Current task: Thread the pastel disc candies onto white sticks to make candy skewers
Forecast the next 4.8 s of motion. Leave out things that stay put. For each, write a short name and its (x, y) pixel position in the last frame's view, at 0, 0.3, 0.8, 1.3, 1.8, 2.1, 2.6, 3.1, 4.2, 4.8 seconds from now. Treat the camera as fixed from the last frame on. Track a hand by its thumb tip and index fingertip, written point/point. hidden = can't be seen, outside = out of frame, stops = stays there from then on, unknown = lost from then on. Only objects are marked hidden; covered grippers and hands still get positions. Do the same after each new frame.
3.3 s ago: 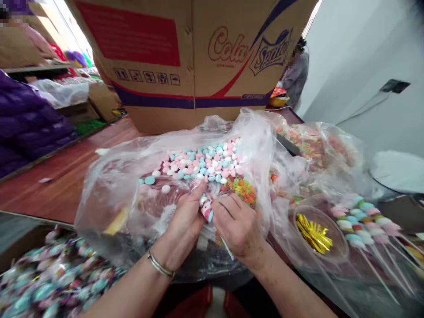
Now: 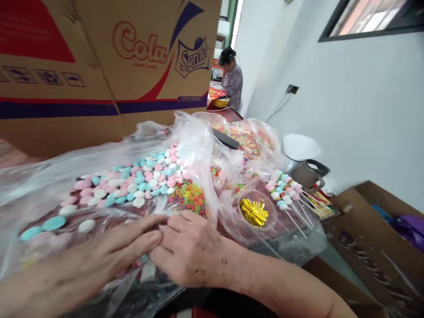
wrapped pastel candy skewer: (144, 258) (148, 269) (171, 253) (189, 241) (184, 247) (196, 249) (196, 242) (163, 280) (146, 282) (44, 291)
gold twist tie: hidden hidden hidden hidden hidden (244, 193) (206, 212) hidden hidden hidden
right hand: (154, 254)/(156, 251) (169, 257)/(173, 256) (202, 252)/(221, 259) (259, 209)/(253, 207) (261, 203)/(256, 205) (247, 198)/(243, 205) (209, 217)/(211, 234) (205, 256)/(190, 268) (184, 221)/(184, 235) (130, 312)/(135, 307)

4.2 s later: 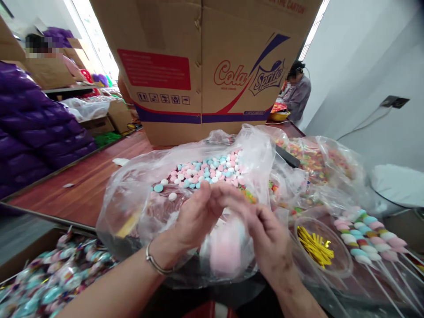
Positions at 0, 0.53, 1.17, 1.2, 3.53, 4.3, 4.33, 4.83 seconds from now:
wrapped pastel candy skewer: (225, 246) (174, 220) hidden hidden hidden hidden hidden hidden
pastel candy skewer with pink ends: hidden hidden hidden hidden hidden (326, 225) (318, 227) (286, 224)
clear printed candy wrapper: hidden (215, 233) (204, 233) (207, 231) (265, 230) (247, 222) (246, 222) (242, 219)
left hand: (224, 184)/(246, 206) (184, 223)/(183, 218) (81, 266)/(74, 273) (98, 260)/(96, 263) (260, 222)/(249, 234) (244, 211)/(240, 225) (243, 211)/(239, 225) (238, 208)/(228, 221)
right hand: (251, 214)/(248, 227) (200, 264)/(199, 263) (203, 274)/(200, 289) (204, 274)/(201, 289) (361, 232)/(346, 223) (393, 260)/(379, 246) (381, 257)/(366, 245) (339, 245)/(327, 238)

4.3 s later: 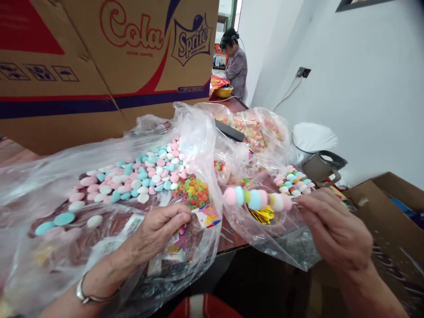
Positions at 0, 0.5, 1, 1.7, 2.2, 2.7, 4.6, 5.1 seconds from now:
pastel candy skewer with pink ends: (258, 200) (232, 208) (223, 226) (194, 255) (174, 279) (199, 232) hidden hidden
clear printed candy wrapper: (193, 223) (188, 222) (189, 236) (190, 259) (172, 281) (199, 234) hidden hidden
left hand: (188, 213)/(187, 229) (181, 211)/(173, 230) (191, 221)/(176, 239) (212, 282)/(201, 263) (210, 235)/(205, 250) (201, 221)/(196, 236) unknown
right hand: (301, 209)/(291, 203) (274, 211)/(265, 209) (263, 217)/(253, 217) (224, 243)/(225, 251) (216, 231)/(206, 223) (191, 242)/(196, 220) (253, 204)/(245, 206) (263, 203)/(260, 204)

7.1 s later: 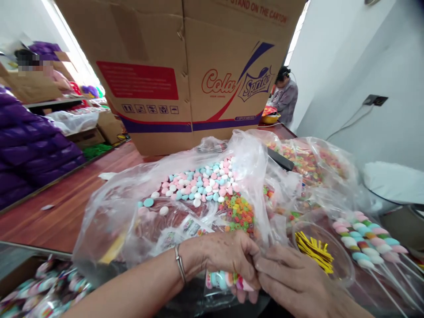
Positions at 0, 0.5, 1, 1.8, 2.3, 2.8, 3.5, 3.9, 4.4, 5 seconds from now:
pastel candy skewer with pink ends: (229, 281) (241, 241) (251, 212) (212, 229) hidden hidden hidden hidden hidden hidden
clear printed candy wrapper: (229, 281) (241, 241) (251, 212) (211, 233) hidden hidden hidden hidden hidden hidden
clear printed candy wrapper: (201, 230) (201, 230) (201, 230) (201, 230) (201, 230) (201, 230) (222, 245) (229, 241) (247, 240) (252, 243)
left hand: (273, 302)/(259, 287) (254, 234)/(260, 234) (245, 221)/(254, 216) (215, 234)/(213, 230) unknown
right hand: (270, 280)/(256, 283) (264, 224)/(259, 230) (252, 212)/(257, 224) (209, 263)/(198, 272) (224, 241)/(224, 242) (225, 237)/(220, 239) (241, 238)/(236, 230) (244, 240)/(238, 242) (262, 240)/(259, 257) (383, 266)/(379, 271)

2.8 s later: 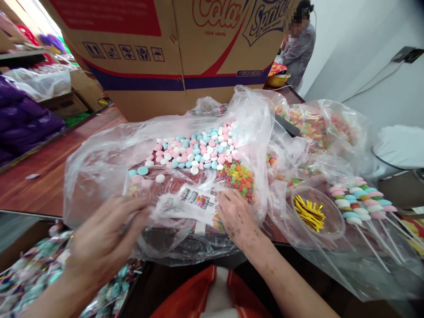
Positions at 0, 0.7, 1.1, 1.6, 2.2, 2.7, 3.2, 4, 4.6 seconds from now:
clear printed candy wrapper: (197, 200) (218, 208) (225, 205) (243, 204) (247, 206) (241, 204) (236, 206) (236, 214) (231, 216)
pastel candy skewer with pink tip and white base: hidden hidden hidden hidden (365, 208) (354, 208) (288, 207) (278, 218) (268, 221)
left hand: (166, 209)/(166, 202) (211, 190)/(206, 198) (227, 201)/(227, 193) unknown
right hand: (221, 202)/(216, 204) (237, 202)/(232, 195) (241, 203)/(235, 205) (261, 203)/(256, 218) (365, 222)/(360, 225) (399, 249)/(388, 237) (343, 227)/(327, 219) (333, 232)/(319, 225) (316, 227)/(303, 225)

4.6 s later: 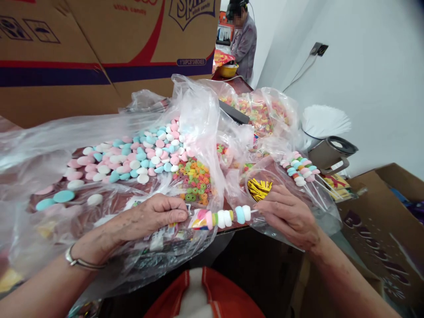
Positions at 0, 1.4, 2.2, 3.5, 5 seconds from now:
clear printed candy wrapper: (189, 223) (184, 234) (179, 230) (186, 233) (179, 241)
pastel candy skewer with pink tip and white base: (223, 217) (203, 227) (197, 225) (194, 232) (182, 241)
left hand: (191, 215)/(179, 228) (201, 257)/(201, 229) (195, 259)/(190, 241) (201, 259)/(203, 233) (191, 270)/(197, 240)
right hand: (262, 209)/(253, 211) (241, 215)/(236, 221) (236, 211)/(241, 225) (231, 221)/(234, 237) (210, 232)/(216, 239)

